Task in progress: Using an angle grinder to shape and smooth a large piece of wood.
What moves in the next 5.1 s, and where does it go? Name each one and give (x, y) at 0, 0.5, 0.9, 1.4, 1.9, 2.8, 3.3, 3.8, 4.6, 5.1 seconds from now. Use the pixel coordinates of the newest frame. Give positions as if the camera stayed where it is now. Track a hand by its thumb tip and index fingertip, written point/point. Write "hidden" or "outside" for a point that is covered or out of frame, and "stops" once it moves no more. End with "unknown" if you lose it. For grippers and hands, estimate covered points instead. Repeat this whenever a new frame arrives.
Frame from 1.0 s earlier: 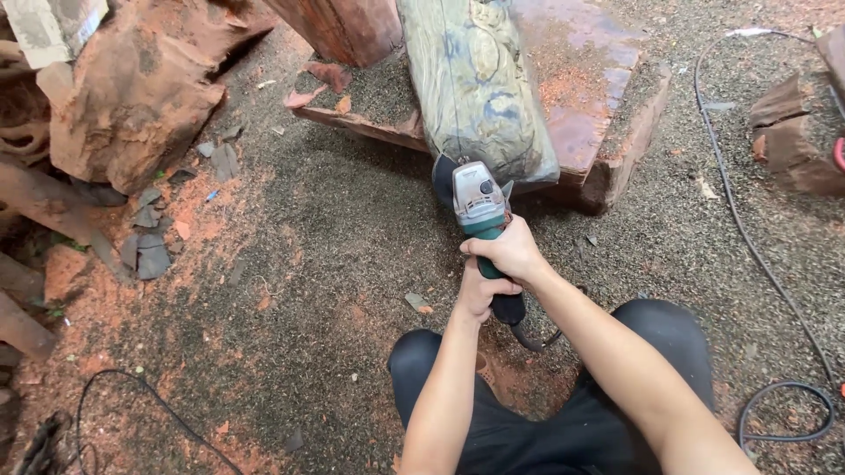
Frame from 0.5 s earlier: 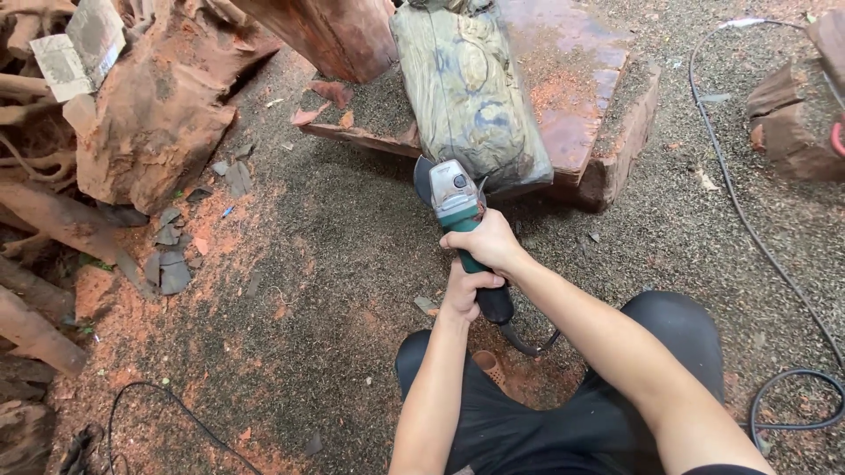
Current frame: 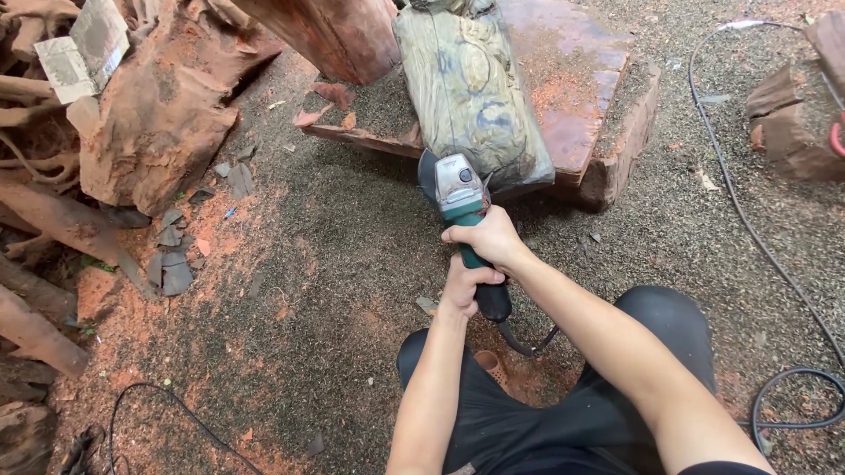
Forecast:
green and silver angle grinder: (466, 219) (470, 214) (521, 216) (469, 255) (450, 232) (501, 184) (497, 200) (523, 215) (526, 216) (536, 274)
left hand: (503, 284)/(498, 258) (506, 280)/(498, 260) (535, 287)/(524, 260) (517, 310)/(506, 277) (493, 292)/(487, 266) (536, 248)/(525, 233) (542, 252)/(527, 238) (553, 261)/(535, 247) (555, 256)/(533, 246) (561, 319)/(542, 304)
right hand: (439, 239)/(456, 229) (441, 233)/(459, 228) (495, 230)/(505, 215) (446, 276)/(461, 259) (419, 252)/(442, 240) (479, 194)/(490, 196) (478, 218)/(487, 209) (508, 232)/(505, 209) (519, 231)/(506, 219) (532, 281)/(517, 271)

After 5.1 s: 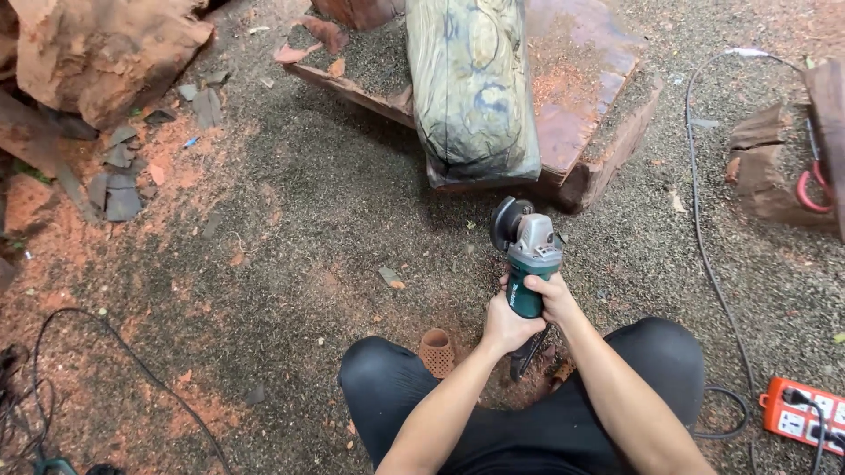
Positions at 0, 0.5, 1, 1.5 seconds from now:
green and silver angle grinder: (529, 270) (507, 249) (480, 250) (507, 262)
left hand: (544, 319)/(528, 301) (524, 290)/(508, 275) (508, 293)/(496, 282) (517, 304)/(501, 280)
right hand: (525, 277)/(510, 263) (490, 264)/(490, 236) (464, 272)/(467, 240) (490, 272)/(497, 247)

